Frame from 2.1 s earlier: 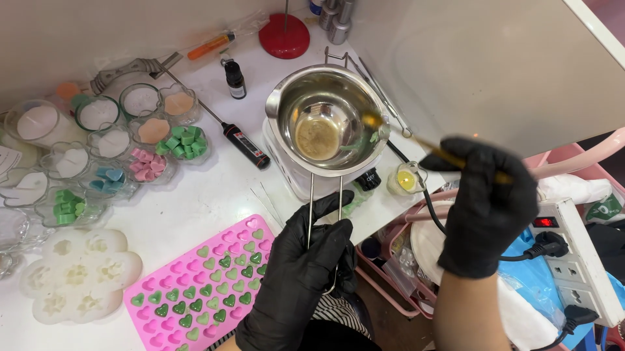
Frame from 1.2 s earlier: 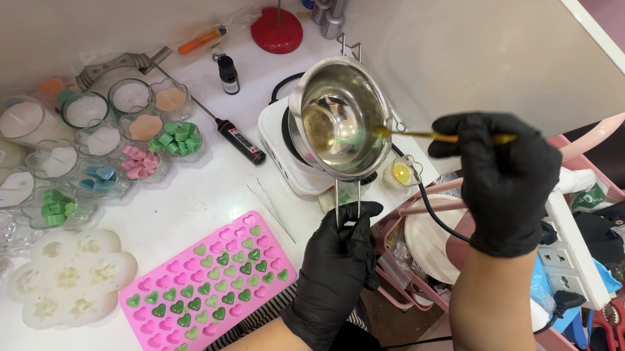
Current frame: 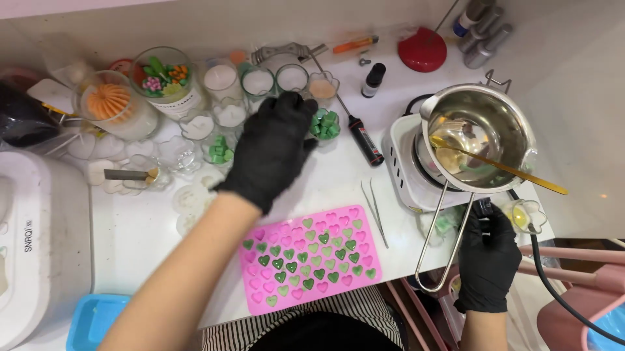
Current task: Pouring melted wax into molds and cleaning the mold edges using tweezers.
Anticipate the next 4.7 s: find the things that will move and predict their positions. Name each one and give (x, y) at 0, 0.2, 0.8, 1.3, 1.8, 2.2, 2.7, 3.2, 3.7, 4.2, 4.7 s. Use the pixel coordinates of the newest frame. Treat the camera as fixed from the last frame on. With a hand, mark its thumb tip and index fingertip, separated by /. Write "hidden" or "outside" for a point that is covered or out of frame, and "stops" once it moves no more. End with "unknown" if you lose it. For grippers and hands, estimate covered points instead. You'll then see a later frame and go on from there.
glass cup of green wax pieces: (324, 127) (324, 127) (324, 127) (332, 129) (338, 142) (358, 121) (591, 124) (571, 137) (564, 135) (573, 131) (568, 149)
black hot plate knob: (481, 209) (478, 209) (470, 203) stops
left hand: (310, 141)/(313, 105) (298, 133)/(304, 110) (297, 118)/(306, 104) (325, 149)/(333, 107) (329, 147)/(345, 127) (351, 141)/(365, 110) (591, 140)/(613, 103) (540, 134)/(567, 102) (511, 134)/(526, 104) (514, 117)/(524, 96) (582, 207)/outside
right hand: (467, 223)/(485, 213) (457, 215)/(491, 203) (461, 217)/(473, 204) (453, 241)/(483, 219) (572, 262)/(590, 248) outside (518, 146)/outside (513, 159)/(603, 70) (514, 157)/(592, 74) (520, 154)/(581, 89) (519, 167)/(545, 128)

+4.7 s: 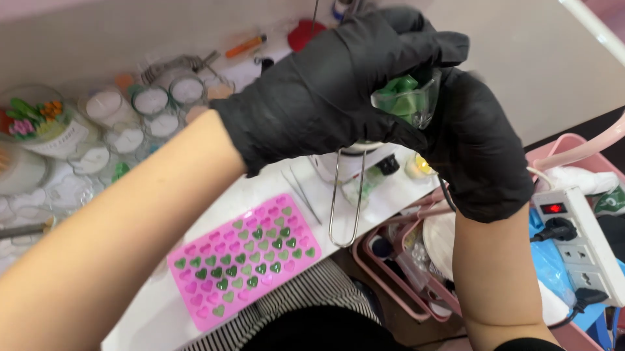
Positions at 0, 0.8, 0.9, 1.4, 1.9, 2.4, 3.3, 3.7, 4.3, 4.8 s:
glass cup of green wax pieces: (405, 98) (250, 164) (237, 174) (225, 162) stops
curved metal tweezers: (303, 195) (296, 182) (300, 182) (303, 292) (276, 263) (311, 237) (297, 239) (296, 236) (291, 243) (290, 237)
left hand: (416, 139)/(464, 40) (245, 152)/(262, 131) (237, 151)/(243, 129) (248, 328)/(245, 294) (187, 302)/(174, 295) (190, 296)/(178, 285) (192, 293)/(181, 280) (192, 294)/(180, 281) (193, 292)/(179, 280) (188, 294)/(174, 283)
right hand: (384, 122)/(395, 85) (314, 209)/(318, 196) (324, 207)/(323, 196) (319, 286)/(313, 272) (277, 272)/(264, 250) (296, 237)/(297, 222) (298, 239)/(285, 225) (295, 237)/(285, 223) (289, 246)/(280, 229) (286, 239)/(279, 224)

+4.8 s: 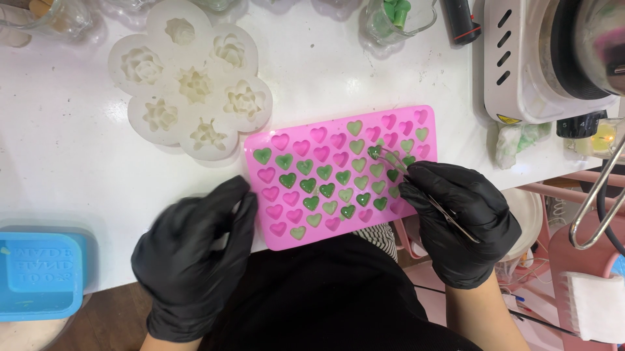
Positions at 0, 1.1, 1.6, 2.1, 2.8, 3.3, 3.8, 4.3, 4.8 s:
curved metal tweezers: (432, 200) (455, 180) (448, 169) (445, 173) (422, 206) (424, 205) (423, 204) (422, 206) (449, 206)
pink silicone heart mold: (342, 177) (354, 178) (339, 184) stops
left hand: (248, 202)/(238, 183) (337, 189)/(353, 144) (264, 200)/(247, 200) (262, 194)/(246, 197) (263, 192)/(247, 193) (264, 193)/(247, 193) (264, 191)/(247, 193) (263, 191)/(246, 191) (261, 189)/(245, 196)
right hand: (404, 187)/(419, 171) (424, 166)/(441, 165) (420, 161)/(429, 151) (415, 168)/(425, 154) (411, 199)/(412, 178) (409, 196)/(408, 175) (410, 195)/(407, 171) (411, 200)/(409, 176) (429, 206)/(430, 184)

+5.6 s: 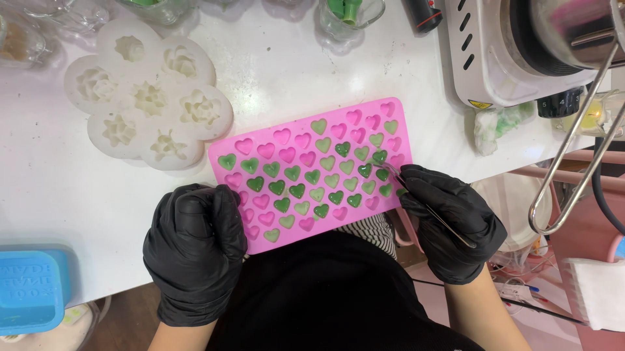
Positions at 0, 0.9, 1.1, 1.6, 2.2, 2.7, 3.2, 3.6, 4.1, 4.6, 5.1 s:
curved metal tweezers: (430, 209) (441, 201) (431, 205) (428, 202) (434, 203) (429, 197) (445, 201) (429, 207) (447, 185) (441, 181) (436, 181)
right hand: (413, 201)/(416, 181) (425, 201)/(427, 177) (411, 202)/(416, 182) (412, 198)/(412, 180) (409, 190)/(413, 185) (419, 209)/(409, 177) (421, 189)/(428, 176) (404, 198)/(410, 181) (424, 170)/(433, 161) (415, 169)/(427, 165) (411, 171)/(421, 157)

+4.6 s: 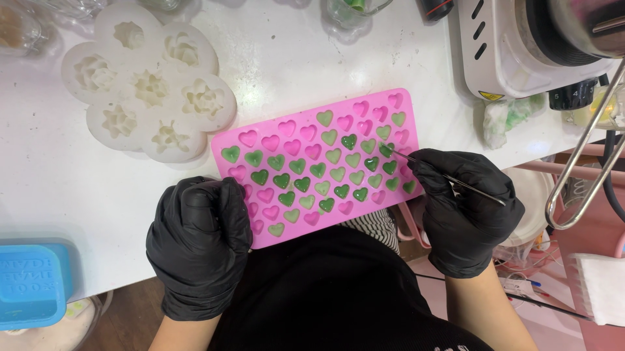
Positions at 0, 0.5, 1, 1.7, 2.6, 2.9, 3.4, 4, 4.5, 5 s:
curved metal tweezers: (447, 176) (442, 176) (426, 208) (473, 217) (426, 227) (415, 234) (434, 230) (430, 222) (427, 215) (429, 216)
right hand: (420, 164)/(433, 159) (416, 165)/(427, 152) (404, 199)/(413, 177) (452, 204)/(456, 192) (417, 219)/(412, 206) (401, 230)/(403, 209) (421, 224)/(421, 206) (410, 218)/(414, 200) (418, 221)/(410, 194) (419, 213)/(412, 192)

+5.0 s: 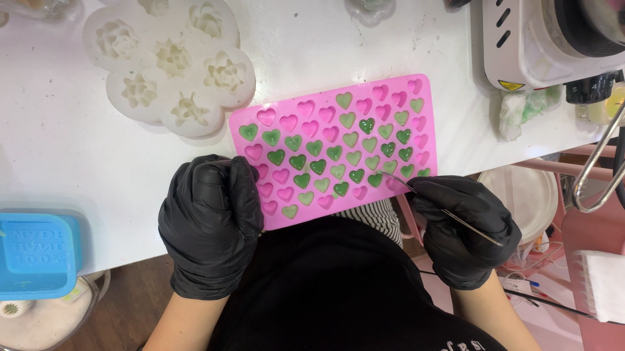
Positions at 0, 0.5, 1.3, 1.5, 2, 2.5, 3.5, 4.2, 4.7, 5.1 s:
curved metal tweezers: (443, 211) (430, 230) (430, 233) (424, 236) (444, 232) (419, 208) (398, 242) (404, 233) (417, 231) (410, 213)
right hand: (433, 207)/(428, 186) (408, 225)/(415, 206) (410, 226)/(417, 205) (401, 224)/(409, 208) (425, 229)/(429, 204) (398, 202)/(413, 186) (385, 237)/(383, 213) (379, 235)/(383, 204) (394, 222)/(395, 206) (381, 193)/(405, 190)

